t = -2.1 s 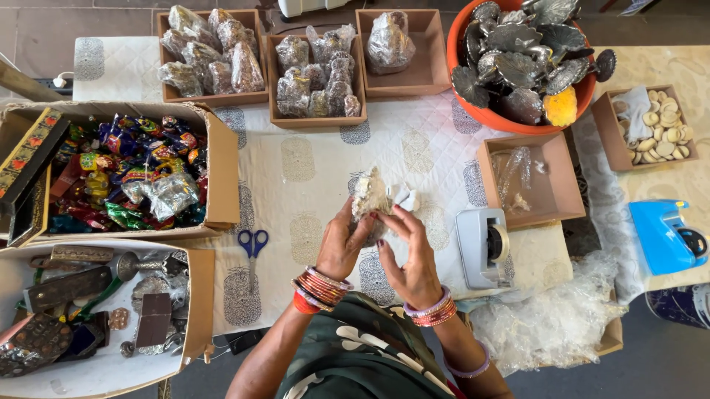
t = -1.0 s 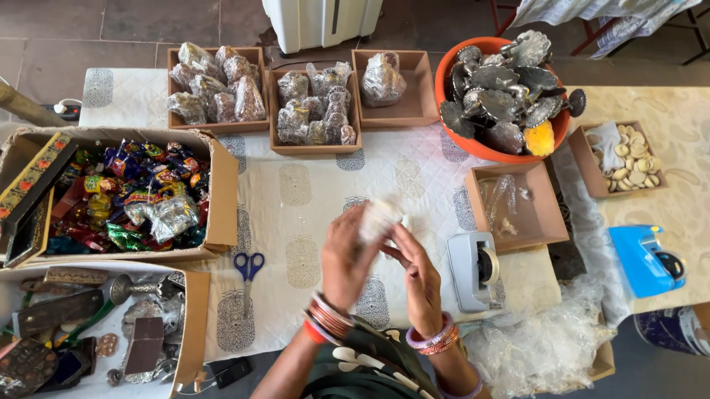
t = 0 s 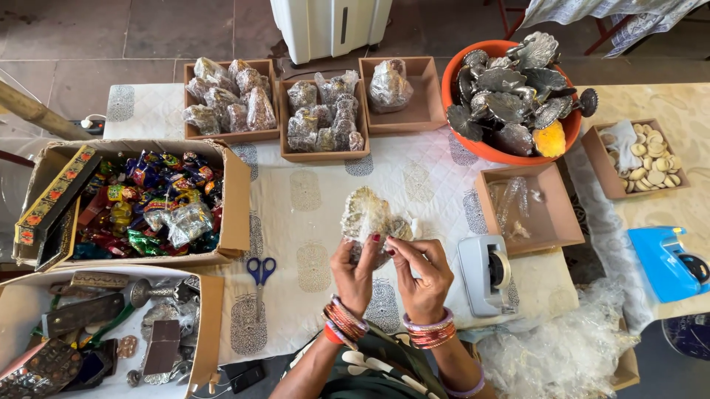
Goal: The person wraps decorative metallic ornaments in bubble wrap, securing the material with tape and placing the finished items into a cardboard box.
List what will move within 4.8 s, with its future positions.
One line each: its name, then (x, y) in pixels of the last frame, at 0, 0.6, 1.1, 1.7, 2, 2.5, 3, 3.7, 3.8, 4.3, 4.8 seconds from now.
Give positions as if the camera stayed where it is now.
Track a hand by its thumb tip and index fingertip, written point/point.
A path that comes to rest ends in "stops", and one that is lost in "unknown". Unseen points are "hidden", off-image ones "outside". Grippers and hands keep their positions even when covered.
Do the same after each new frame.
plastic-wrapped silver-gold ornament: (372, 222) (367, 220) (380, 217) (414, 230) (407, 236) (404, 241) (410, 253) (402, 250) (402, 249) (414, 250) (418, 250)
left hand: (373, 239)/(372, 246) (368, 244)/(371, 251) (386, 246)/(382, 253) (405, 254)/(393, 234) (395, 246)/(396, 240) (390, 250)/(389, 247) (401, 260)/(395, 262) (393, 257)/(386, 259) (393, 256)/(386, 258) (405, 258)/(400, 257) (409, 263)/(403, 257)
right hand: (391, 250)/(392, 235) (378, 240)/(387, 234) (387, 302)/(411, 237) (445, 271)/(447, 216) (476, 263)/(463, 237) (519, 304)/(517, 294) (507, 294)/(503, 291) (519, 314)/(514, 314) (518, 315)/(510, 316) (501, 321)/(498, 316) (502, 322)/(500, 323)

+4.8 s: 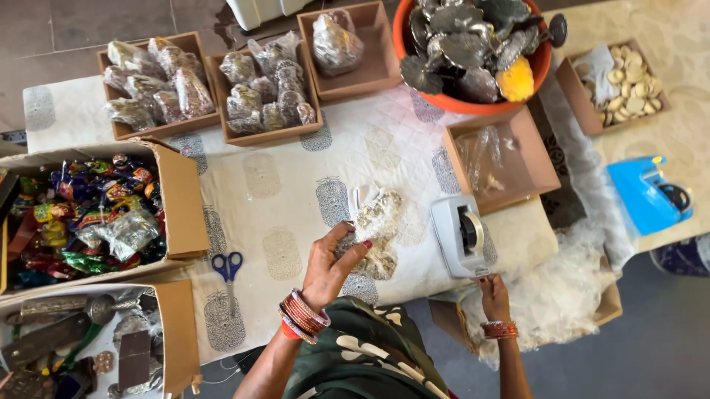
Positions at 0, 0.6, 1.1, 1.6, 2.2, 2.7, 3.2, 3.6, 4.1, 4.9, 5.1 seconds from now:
plastic-wrapped silver-gold ornament: (375, 231) (372, 241) (370, 253) (374, 253) (368, 248) (378, 234) (353, 228) (350, 223) (351, 233) (333, 221) (332, 222)
left hand: (366, 247)/(361, 240) (364, 250)/(355, 231) (357, 263)/(355, 242) (360, 263)/(361, 240) (361, 267)/(358, 248) (363, 274)/(361, 255) (342, 246)/(343, 239) (340, 253)/(339, 235) (313, 254)/(339, 233) (320, 254)/(311, 226) (321, 257)/(314, 221)
right hand: (483, 278)/(481, 279) (461, 287)/(450, 282) (396, 267)/(375, 258) (392, 252)/(374, 244) (368, 252)/(375, 224) (374, 253)/(372, 236) (378, 257)/(389, 217) (362, 274)/(361, 249) (369, 270)/(373, 239) (360, 259)/(367, 229) (352, 270)/(364, 234)

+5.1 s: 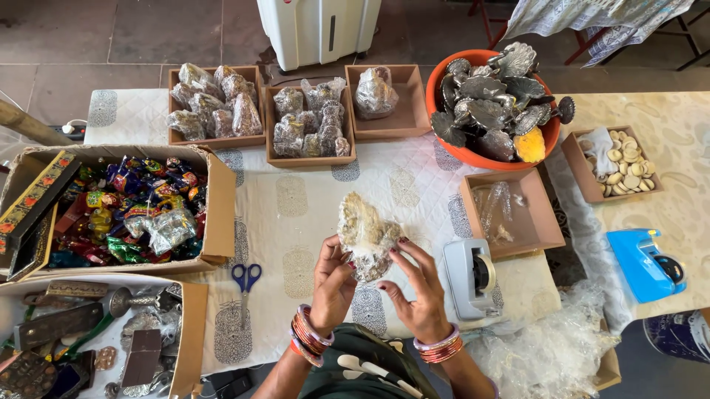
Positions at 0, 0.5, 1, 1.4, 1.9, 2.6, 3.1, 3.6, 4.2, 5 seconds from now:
plastic-wrapped silver-gold ornament: (366, 236) (383, 237) (384, 249) (335, 246) (317, 247) (409, 178) (434, 68) (422, 96) (408, 121) (409, 123)
left hand: (351, 268)/(348, 234) (374, 274)/(351, 242) (357, 266)/(326, 230) (313, 268)/(289, 231) (305, 277)/(277, 242) (349, 223)/(332, 209) (341, 228)/(321, 213) stops
right hand: (380, 282)/(398, 248) (379, 276)/(394, 241) (389, 284)/(399, 266) (354, 285)/(353, 260) (328, 267)/(332, 274) (406, 195)/(416, 201) (426, 80)/(437, 73) (428, 107)/(436, 100) (414, 136)/(414, 118) (415, 135)/(430, 114)

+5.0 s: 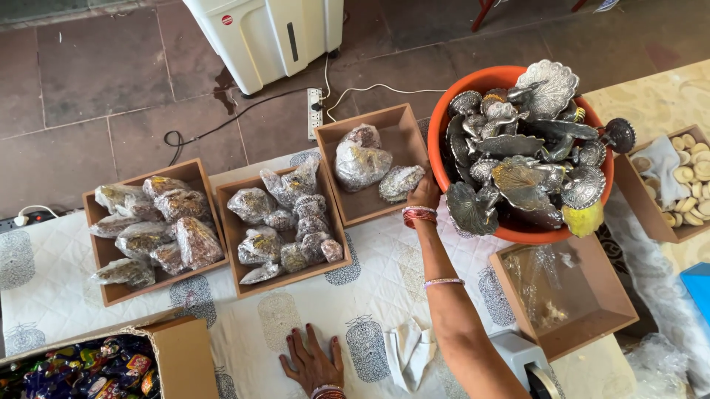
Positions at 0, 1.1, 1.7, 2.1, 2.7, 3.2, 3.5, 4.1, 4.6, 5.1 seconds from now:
small plastic-wrapped brownish ornament: (365, 136) (365, 136) (365, 136) (365, 136) (378, 148) (393, 143) (389, 140) (390, 134) stops
left hand: (334, 340)/(307, 326) (333, 336)/(305, 323) (334, 330)/(307, 317) (328, 321)/(300, 315) (332, 330)/(306, 325) unknown
right hand: (410, 187)/(426, 161) (379, 259)/(390, 224) (381, 364)/(369, 335) (416, 171)/(407, 157) (383, 152)/(369, 136) (404, 141)/(395, 132) (399, 142)/(389, 131) (369, 184)/(353, 139) (362, 169)/(360, 130) (365, 172)/(362, 119)

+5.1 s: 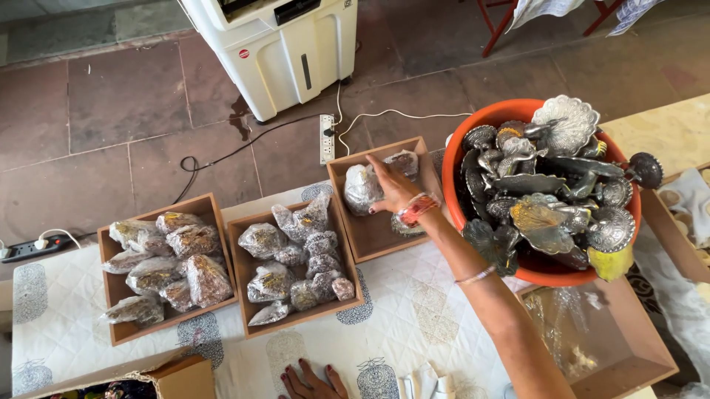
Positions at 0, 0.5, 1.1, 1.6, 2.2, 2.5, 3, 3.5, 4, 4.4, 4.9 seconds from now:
plastic-wrapped silver-gold ornament: (406, 223) (414, 205) (423, 197) (410, 190) stops
left hand: (328, 365)/(299, 361) (330, 364)/(301, 360) (330, 368)/(302, 362) (326, 367)/(298, 361) (334, 366)/(295, 353) outside outside outside outside outside outside
right hand: (373, 206)/(369, 152) (407, 226)/(401, 219) (398, 222)/(401, 223) (383, 250)/(371, 245) outside outside/(409, 375) outside outside outside stops

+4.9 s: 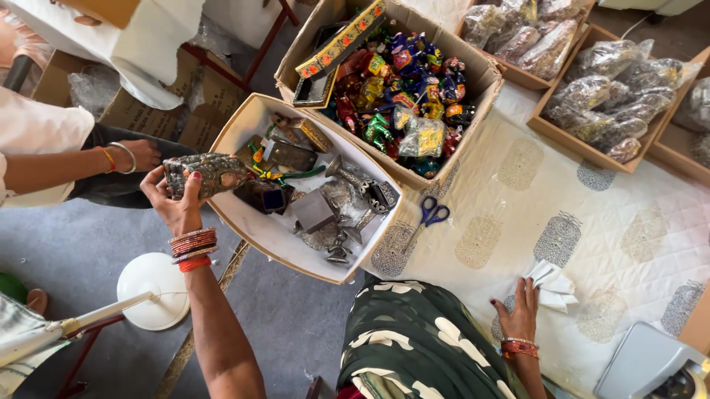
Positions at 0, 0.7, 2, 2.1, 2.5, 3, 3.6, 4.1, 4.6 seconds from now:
beaded box with a reddish side: (205, 175) (289, 176) (338, 186) stops
small copper ornament: hidden hidden (266, 197) (261, 199) (389, 226) (561, 297) (557, 278) (562, 274) (582, 279)
small white cloth: (552, 286) (552, 286) (552, 286) (552, 286) (544, 289) (574, 327) (577, 328) (594, 319) (586, 311)
left hand: (194, 175)/(162, 169) (313, 188)/(282, 151) (265, 193)/(258, 186) (262, 192)/(256, 186) (356, 219)/(366, 212) (556, 275)/(561, 272) (559, 265)/(573, 269) (560, 266)/(587, 275) (582, 269)/(602, 274)
right hand: (492, 299)/(522, 277) (496, 299)/(526, 277) (500, 306)/(532, 282) (498, 304)/(528, 281) (531, 304)/(533, 288) (627, 353)/(630, 334) (607, 340)/(613, 329) (586, 336)/(605, 326) (578, 325)/(597, 314)

